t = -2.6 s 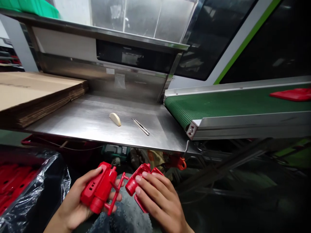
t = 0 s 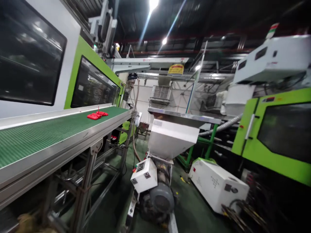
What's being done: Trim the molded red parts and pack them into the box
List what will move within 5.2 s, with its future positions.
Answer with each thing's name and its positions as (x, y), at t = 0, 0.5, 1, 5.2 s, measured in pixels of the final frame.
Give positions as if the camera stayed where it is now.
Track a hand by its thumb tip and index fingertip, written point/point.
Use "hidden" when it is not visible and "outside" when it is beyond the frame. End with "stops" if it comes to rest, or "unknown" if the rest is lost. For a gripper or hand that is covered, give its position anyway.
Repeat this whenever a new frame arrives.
right hand: (142, 195)/(143, 186) outside unknown

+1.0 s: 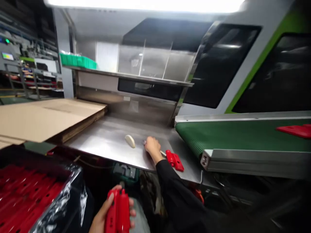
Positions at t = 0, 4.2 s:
slim metal trimming knife: (161, 153) outside
right hand: (144, 140)/(146, 139) outside/(151, 216)

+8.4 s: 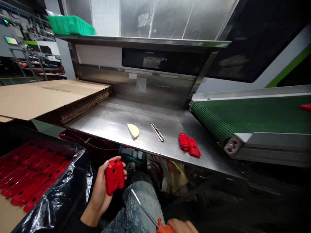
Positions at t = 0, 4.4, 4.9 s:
red molded plastic part: (115, 176) outside hidden
left hand: (110, 161)/(121, 158) outside/(9, 220) unknown

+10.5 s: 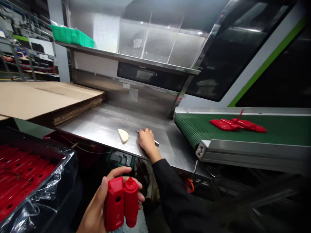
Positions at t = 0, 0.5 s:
red molded plastic part: (122, 203) (106, 188)
slim metal trimming knife: (153, 140) (143, 136)
left hand: (107, 172)/(131, 170) (95, 166)/(117, 163)
right hand: (139, 134)/(141, 131) (120, 137)/(124, 137)

